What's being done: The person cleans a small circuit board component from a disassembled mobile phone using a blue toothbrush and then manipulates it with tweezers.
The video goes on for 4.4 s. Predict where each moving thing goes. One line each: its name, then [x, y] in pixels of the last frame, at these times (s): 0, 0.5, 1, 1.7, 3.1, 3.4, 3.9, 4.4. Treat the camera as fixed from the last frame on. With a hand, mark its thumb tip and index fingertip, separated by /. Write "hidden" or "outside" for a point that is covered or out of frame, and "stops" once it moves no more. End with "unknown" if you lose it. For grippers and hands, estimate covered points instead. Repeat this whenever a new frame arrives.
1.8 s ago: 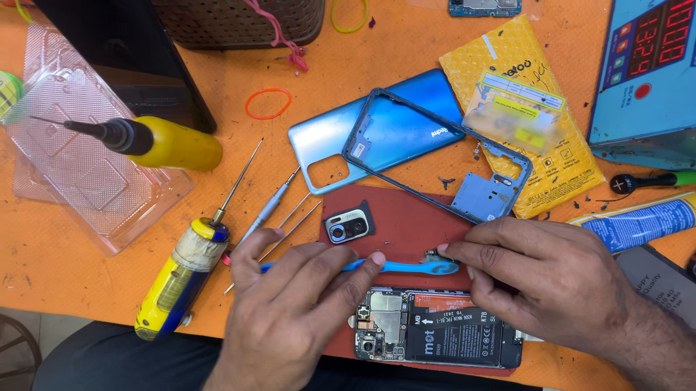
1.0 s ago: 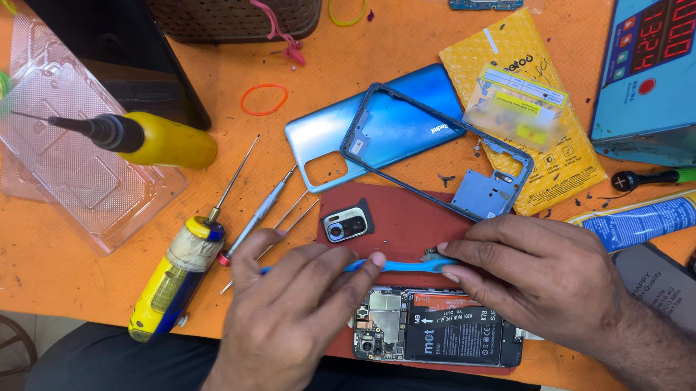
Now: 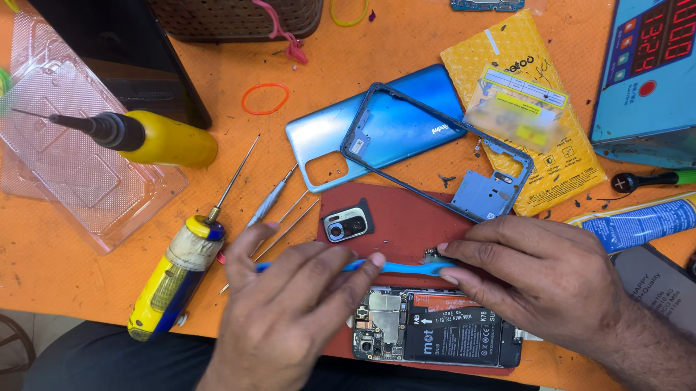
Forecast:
blue toothbrush: [389, 267] [395, 266] [388, 266] [377, 265] [385, 256] [385, 263] [371, 253] [387, 262]
left hand: [352, 290]/[374, 262] [353, 294]/[373, 261] [348, 285]/[369, 256] [342, 293]/[364, 259] [342, 295]/[367, 249] [341, 300]/[367, 254] [323, 299]/[343, 254] [344, 300]/[372, 257]
right hand: [452, 279]/[455, 251] [454, 276]/[455, 250] [467, 273]/[452, 248] [467, 271]/[452, 249] [463, 265]/[448, 223] [460, 269]/[448, 221] [468, 273]/[458, 249] [461, 273]/[462, 249]

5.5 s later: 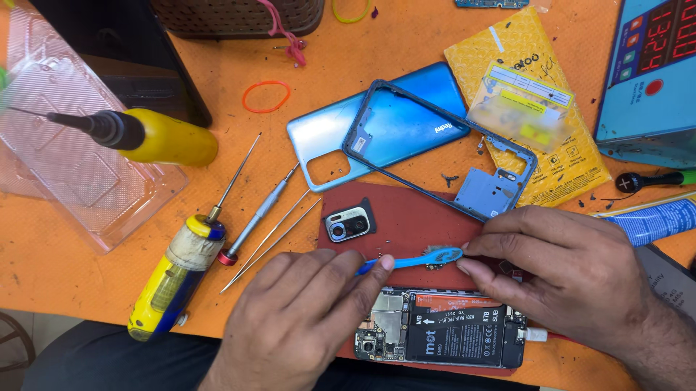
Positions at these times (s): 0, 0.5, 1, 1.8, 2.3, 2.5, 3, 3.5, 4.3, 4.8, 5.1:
blue toothbrush: [398, 263] [394, 264] [404, 269] [404, 265] [378, 261] [376, 246] [375, 245] [379, 258] [394, 270] [389, 269] [383, 261]
small circuit board: [440, 263] [442, 260] [440, 252] [439, 264] [446, 258] [433, 263] [466, 260] [444, 264] [456, 255] [454, 255] [447, 255]
left hand: [346, 308]/[371, 262] [343, 312]/[373, 266] [346, 318]/[384, 273] [363, 308]/[396, 260] [313, 308]/[346, 269] [316, 296]/[343, 255] [320, 296]/[348, 252] [331, 303]/[356, 263] [336, 315]/[370, 277] [349, 307]/[379, 273] [348, 305]/[373, 265]
right hand: [465, 269]/[475, 247] [468, 270]/[477, 252] [471, 269]/[473, 247] [480, 263]/[510, 249] [481, 272]/[466, 242] [480, 283]/[431, 245] [479, 280]/[481, 257] [468, 280]/[468, 260] [466, 269]/[472, 245] [465, 270]/[470, 247] [467, 272]/[474, 252]

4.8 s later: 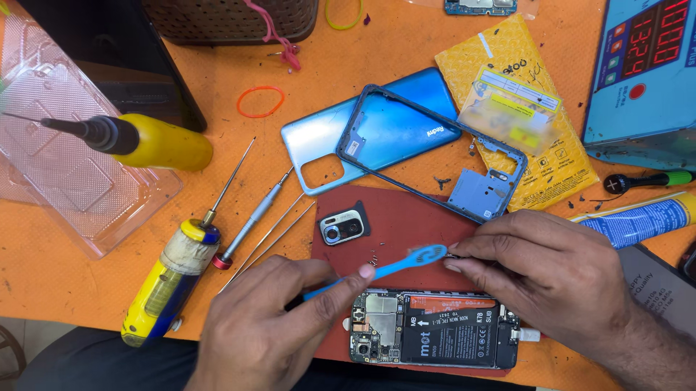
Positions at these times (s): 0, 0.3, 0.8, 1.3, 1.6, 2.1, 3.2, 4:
blue toothbrush: [385, 270] [379, 263] [388, 271] [397, 277] [395, 276] [387, 270] [364, 255] [374, 257]
left hand: [346, 309]/[376, 275] [345, 307]/[370, 267] [346, 308]/[372, 274] [348, 306]/[375, 272] [344, 311]/[370, 274] [344, 313]/[366, 278] [333, 298]/[351, 264] [344, 300]/[353, 260]

